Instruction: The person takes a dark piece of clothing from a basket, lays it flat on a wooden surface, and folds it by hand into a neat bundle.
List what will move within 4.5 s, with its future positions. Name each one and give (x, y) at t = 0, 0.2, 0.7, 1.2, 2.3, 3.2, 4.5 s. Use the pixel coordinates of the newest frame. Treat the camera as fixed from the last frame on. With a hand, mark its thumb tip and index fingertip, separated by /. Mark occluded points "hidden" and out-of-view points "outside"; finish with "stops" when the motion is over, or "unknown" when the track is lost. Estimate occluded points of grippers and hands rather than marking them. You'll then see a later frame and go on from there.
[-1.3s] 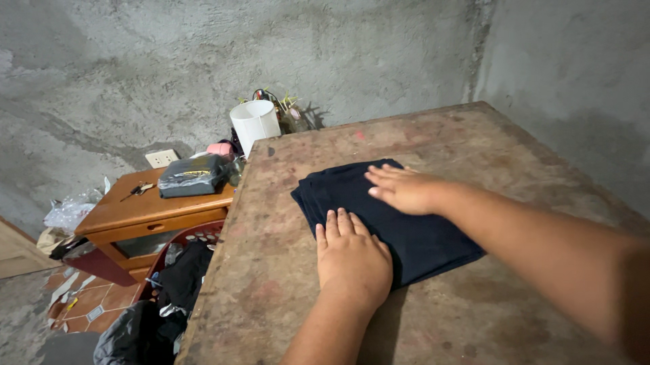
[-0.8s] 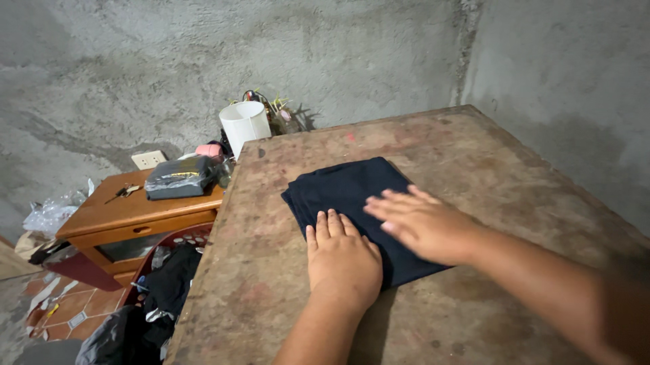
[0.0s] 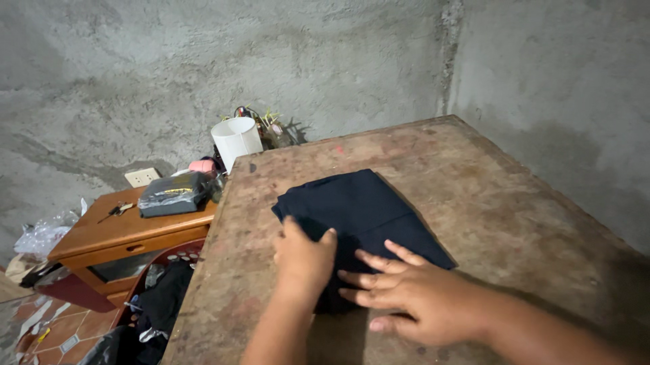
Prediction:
folded dark navy garment: (357, 235) (360, 234) (341, 251) (346, 251) (340, 273) outside outside
left hand: (330, 233)/(285, 216) (330, 239)/(300, 209) (318, 219)/(346, 198) (301, 221)/(277, 203) (259, 247)/(265, 255) outside unknown
right hand: (376, 328)/(348, 296) (375, 313)/(346, 283) (402, 243)/(380, 215) (391, 234)/(383, 206) (346, 203)/(353, 198) (189, 288)/(194, 277) outside

